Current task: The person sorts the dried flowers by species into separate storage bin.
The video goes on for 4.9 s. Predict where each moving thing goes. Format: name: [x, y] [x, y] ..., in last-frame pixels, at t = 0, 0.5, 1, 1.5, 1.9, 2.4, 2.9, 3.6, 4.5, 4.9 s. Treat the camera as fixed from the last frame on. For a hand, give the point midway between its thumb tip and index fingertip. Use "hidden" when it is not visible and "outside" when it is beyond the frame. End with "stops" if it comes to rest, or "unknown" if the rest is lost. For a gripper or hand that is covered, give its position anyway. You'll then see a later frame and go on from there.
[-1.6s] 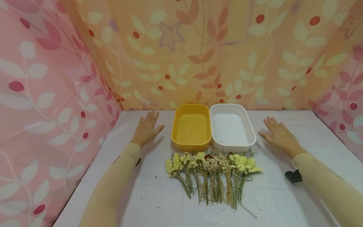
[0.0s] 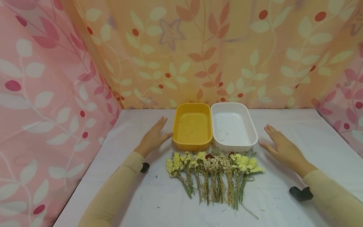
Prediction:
left hand: [169, 126] [170, 128] [171, 129] [171, 131] [171, 132] stops
right hand: [263, 135] [262, 138] [261, 143] [258, 149] [257, 153] [254, 160] [251, 165] [247, 171] [245, 178] [242, 180]

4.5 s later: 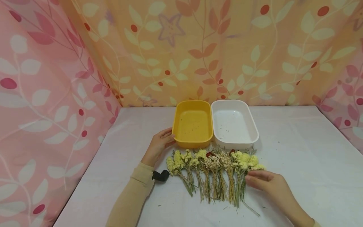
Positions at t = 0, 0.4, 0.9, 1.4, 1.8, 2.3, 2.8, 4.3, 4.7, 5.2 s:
yellow dried flower bunch: [240, 170] [240, 170] [240, 170] [240, 170] [240, 170] [241, 170] [245, 168] [230, 152] [227, 144] [227, 134]
right hand: [247, 176] [244, 178] [241, 178] [238, 179] [238, 179] [240, 179] [243, 176] [230, 159] [226, 150] [226, 139]

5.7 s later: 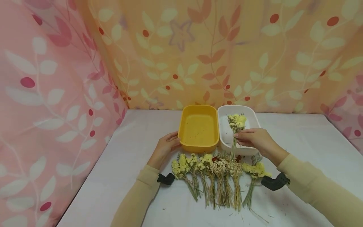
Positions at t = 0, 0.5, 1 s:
right hand: [235, 135] [235, 129] [235, 126]

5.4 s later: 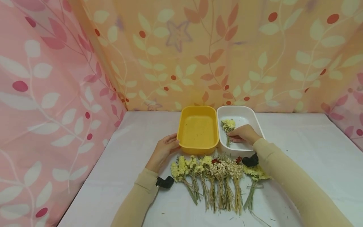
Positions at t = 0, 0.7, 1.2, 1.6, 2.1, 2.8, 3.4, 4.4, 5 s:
right hand: [227, 135] [233, 131] [237, 134] [242, 139] [247, 147] [257, 168] [260, 182] [259, 193] [254, 194]

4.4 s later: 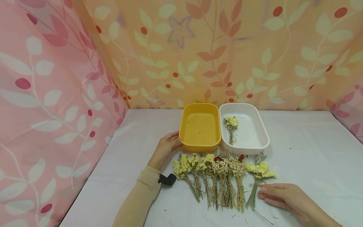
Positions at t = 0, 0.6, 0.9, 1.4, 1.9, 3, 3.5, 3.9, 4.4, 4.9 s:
yellow dried flower bunch with twine: [258, 179] [257, 179] [255, 179] [255, 178] [254, 176] [257, 175] [260, 175] [261, 173] [261, 167] [258, 152]
right hand: [262, 192] [257, 192] [254, 191] [254, 188] [254, 184] [251, 186] [254, 186] [255, 185] [255, 178] [253, 163]

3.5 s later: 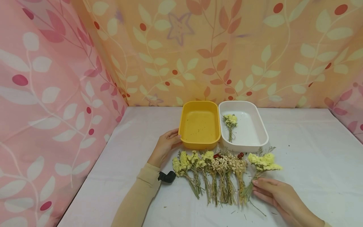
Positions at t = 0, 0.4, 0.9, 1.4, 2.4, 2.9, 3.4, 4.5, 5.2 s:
yellow dried flower bunch with twine: [259, 172] [260, 170] [260, 164] [257, 149] [250, 128] [248, 123] [246, 119] [237, 122] [236, 124]
right hand: [253, 183] [254, 182] [254, 175] [252, 160] [247, 139] [245, 133] [244, 126] [236, 127] [235, 130]

